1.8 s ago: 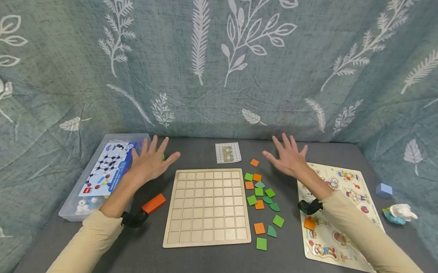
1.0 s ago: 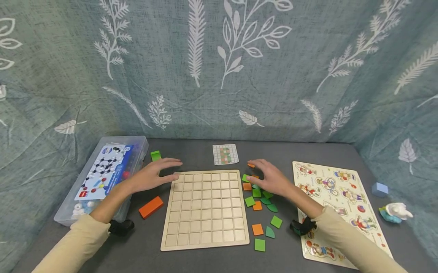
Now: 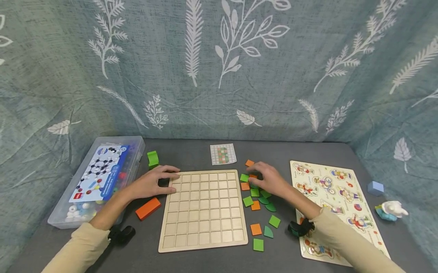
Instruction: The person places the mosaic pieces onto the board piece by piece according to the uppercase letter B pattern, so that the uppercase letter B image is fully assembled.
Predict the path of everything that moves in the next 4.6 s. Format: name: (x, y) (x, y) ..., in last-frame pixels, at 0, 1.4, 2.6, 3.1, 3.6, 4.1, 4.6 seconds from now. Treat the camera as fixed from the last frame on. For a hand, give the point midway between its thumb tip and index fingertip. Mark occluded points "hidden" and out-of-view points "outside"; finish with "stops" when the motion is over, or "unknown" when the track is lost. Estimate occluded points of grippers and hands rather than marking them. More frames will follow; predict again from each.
orange square tile: (250, 163) (235, 163) (194, 186) stops
right hand: (238, 174) (226, 165) (185, 186) (204, 182) (240, 172) (236, 175) (235, 174)

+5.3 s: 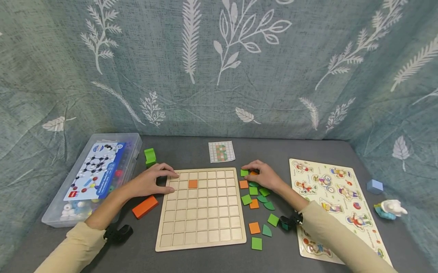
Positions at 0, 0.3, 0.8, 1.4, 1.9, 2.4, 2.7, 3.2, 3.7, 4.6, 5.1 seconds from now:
light green square tile: (244, 173) (238, 167) (203, 182) stops
dark green quarter-circle tile: (269, 206) (269, 206) (269, 206) (269, 206) (269, 206) (269, 206) (269, 206) (269, 206) (269, 207) (215, 183) (218, 180)
right hand: (234, 172) (227, 169) (195, 181) (193, 183) (218, 181) (255, 190) (256, 194) (256, 205) (256, 205) (204, 184) (206, 178)

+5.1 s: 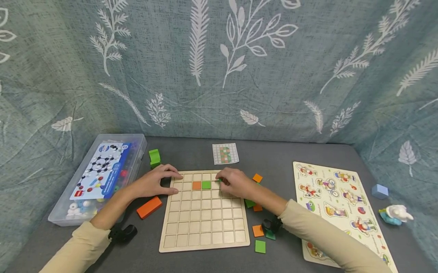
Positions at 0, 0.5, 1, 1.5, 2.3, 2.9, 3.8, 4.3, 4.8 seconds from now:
light green square tile: (269, 193) (269, 193) (269, 193) (268, 194) (267, 194) (268, 194) (206, 195) (197, 194) (197, 194)
right hand: (210, 180) (205, 182) (204, 184) (224, 185) (257, 190) (256, 192) (198, 194) (188, 194) (187, 194)

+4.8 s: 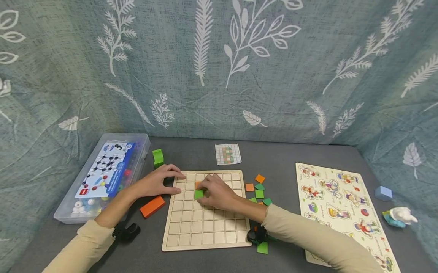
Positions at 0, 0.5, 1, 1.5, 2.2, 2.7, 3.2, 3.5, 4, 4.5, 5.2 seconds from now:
orange square tile: (250, 187) (250, 187) (250, 187) (250, 187) (250, 187) (249, 187) (249, 186) (250, 184) (234, 193) (219, 194) (218, 194)
right hand: (190, 194) (190, 193) (201, 195) (254, 184) (241, 185) (239, 189) (239, 188) (239, 186) (224, 192) (209, 195) (208, 194)

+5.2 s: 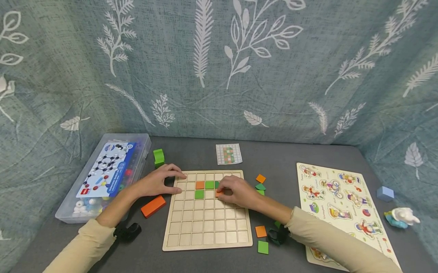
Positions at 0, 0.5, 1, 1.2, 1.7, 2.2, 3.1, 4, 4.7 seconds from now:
dark green quarter-circle tile: (261, 187) (261, 187) (261, 187) (261, 187) (259, 187) (262, 188) (222, 201) (218, 204) (218, 205)
right hand: (209, 195) (214, 195) (252, 189) (253, 187) (251, 187) (250, 190) (213, 203) stops

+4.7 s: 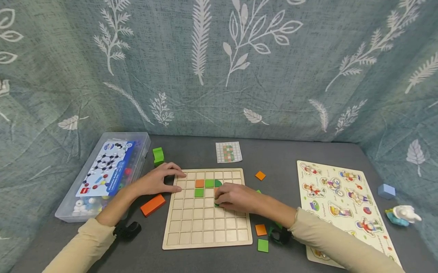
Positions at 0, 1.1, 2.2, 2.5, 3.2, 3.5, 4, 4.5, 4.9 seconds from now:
right hand: (210, 203) (251, 174) stops

